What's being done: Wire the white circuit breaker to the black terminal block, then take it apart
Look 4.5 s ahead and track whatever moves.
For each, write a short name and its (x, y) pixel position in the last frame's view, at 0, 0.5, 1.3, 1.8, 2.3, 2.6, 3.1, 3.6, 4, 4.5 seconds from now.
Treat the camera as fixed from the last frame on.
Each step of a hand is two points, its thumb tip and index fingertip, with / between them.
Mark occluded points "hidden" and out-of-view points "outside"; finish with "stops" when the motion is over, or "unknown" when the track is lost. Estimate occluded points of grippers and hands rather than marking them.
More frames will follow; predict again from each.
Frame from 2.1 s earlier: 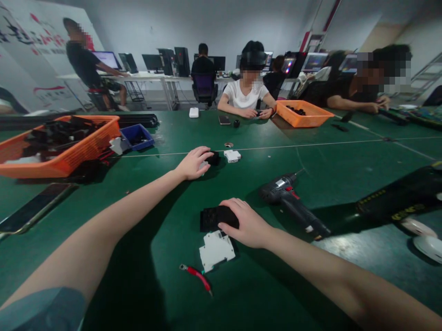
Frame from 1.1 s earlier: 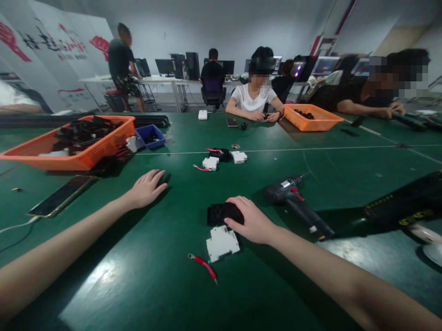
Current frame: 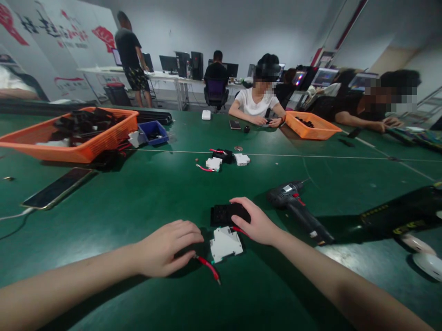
white circuit breaker with green switch: (226, 244) (226, 244) (226, 244) (226, 244) (226, 244) (229, 238) (230, 235) (223, 237) (217, 247) (232, 227)
short red wire: (209, 267) (206, 265) (202, 237) (198, 225) (199, 220) (200, 219) (202, 235) (197, 228) (195, 232) (197, 220)
black terminal block: (229, 215) (230, 215) (243, 205) (250, 203) stops
left hand: (192, 253)/(206, 245) (192, 258)/(200, 257) (195, 223)/(193, 226) (190, 213)/(191, 211) (189, 219)/(193, 211) (192, 219)/(195, 212) (194, 227)/(198, 225) (192, 219)/(193, 218) (192, 222)/(192, 222) (190, 211)/(194, 216)
right hand: (234, 215)/(230, 203) (246, 233)/(238, 212) (250, 223)/(251, 199) (244, 252)/(233, 230) (242, 254)/(234, 235) (244, 247)/(238, 230) (244, 242)/(237, 233) (236, 245)/(227, 219) (223, 251)/(217, 243) (230, 231)/(232, 223)

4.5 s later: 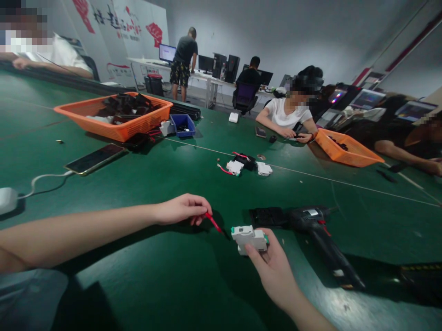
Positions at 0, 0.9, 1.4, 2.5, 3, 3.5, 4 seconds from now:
white circuit breaker with green switch: (249, 239) (254, 234) (247, 236) (243, 242) (240, 246) (239, 248) (237, 250)
short red wire: (213, 222) (213, 201) (214, 229) (214, 233) (212, 233) (212, 236) (211, 238)
left hand: (210, 211)/(211, 217) (204, 208)/(214, 204) (201, 230)/(215, 231) (201, 228)/(212, 229) (204, 216)/(209, 228) (206, 218)/(211, 232) (206, 220)/(214, 232)
right hand: (248, 243)/(249, 235) (254, 238)/(256, 229) (248, 243)/(250, 232) (244, 249)/(244, 238) (242, 254)/(241, 243) (241, 255)/(239, 245) (241, 257)/(237, 246)

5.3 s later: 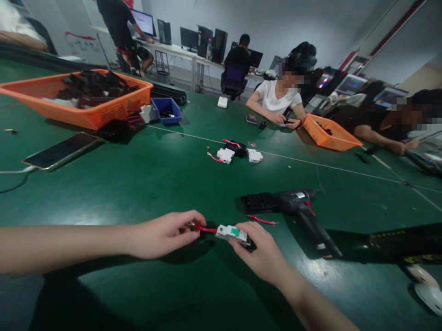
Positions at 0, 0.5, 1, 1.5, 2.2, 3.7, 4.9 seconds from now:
white circuit breaker with green switch: (232, 234) (232, 235) (231, 233) (227, 234) (223, 237) (219, 228) (219, 228)
short red wire: (205, 229) (206, 231) (210, 231) (205, 229) (203, 231) (196, 223) (195, 222)
left hand: (199, 231)/(205, 229) (192, 234)/(205, 233) (197, 230)/(208, 229) (205, 236)/(209, 227) (206, 238)/(214, 231) (201, 230)/(207, 224) (202, 230)/(206, 224)
right hand: (233, 241)/(232, 231) (233, 241)/(231, 231) (232, 241)/(231, 230) (225, 243)/(225, 227) (225, 246)/(223, 226) (293, 213)/(307, 213) (293, 213)/(307, 214)

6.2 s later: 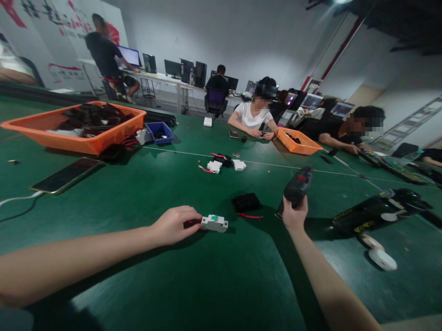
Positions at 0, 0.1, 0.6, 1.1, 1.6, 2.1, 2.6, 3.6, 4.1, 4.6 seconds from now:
black and red cordless drill: (296, 190) (300, 192) (302, 192) (306, 197) (308, 199) (246, 271) (233, 266) (236, 262) (270, 229) (285, 194)
right hand: (284, 195)/(290, 190) (286, 194)/(291, 191) (285, 195)/(290, 192) (287, 196)/(291, 193) (291, 199)/(286, 197) (231, 274)/(233, 280) (219, 270)/(227, 295) (226, 263)/(229, 277) (255, 234)/(251, 235) (278, 198)/(288, 202)

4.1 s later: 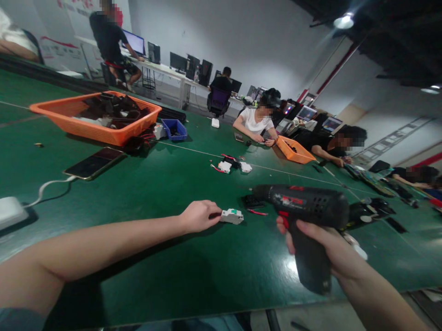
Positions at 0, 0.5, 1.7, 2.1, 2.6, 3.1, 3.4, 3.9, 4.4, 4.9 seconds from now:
short red wire: (215, 215) (219, 214) (220, 214) (220, 214) (216, 209) stops
short red wire: (258, 212) (258, 212) (259, 215) (255, 226) (246, 223) (246, 217) stops
black and red cordless drill: (305, 215) (289, 197) (288, 206) stops
left hand: (222, 217)/(223, 215) (223, 216)/(225, 215) (224, 217)/(226, 215) (224, 217)/(226, 215) (221, 212)/(222, 210) stops
right hand: (292, 219)/(280, 222) (283, 199)/(290, 203) (274, 220)/(274, 219) (265, 222)/(259, 221) (255, 224)/(255, 224) (255, 218)/(253, 218) stops

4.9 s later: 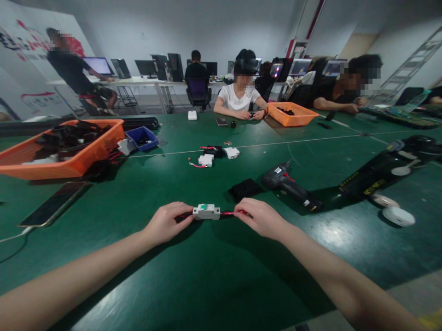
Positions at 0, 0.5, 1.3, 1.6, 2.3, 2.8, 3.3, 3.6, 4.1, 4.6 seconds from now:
right hand: (236, 215)/(236, 215) (236, 215)/(237, 216) (234, 217)/(233, 215) (233, 214)/(232, 215) (233, 214)/(229, 213) (232, 214)/(228, 214) (232, 212)/(230, 213) (231, 214)/(230, 216) (232, 212)/(229, 214) (231, 211)/(227, 207)

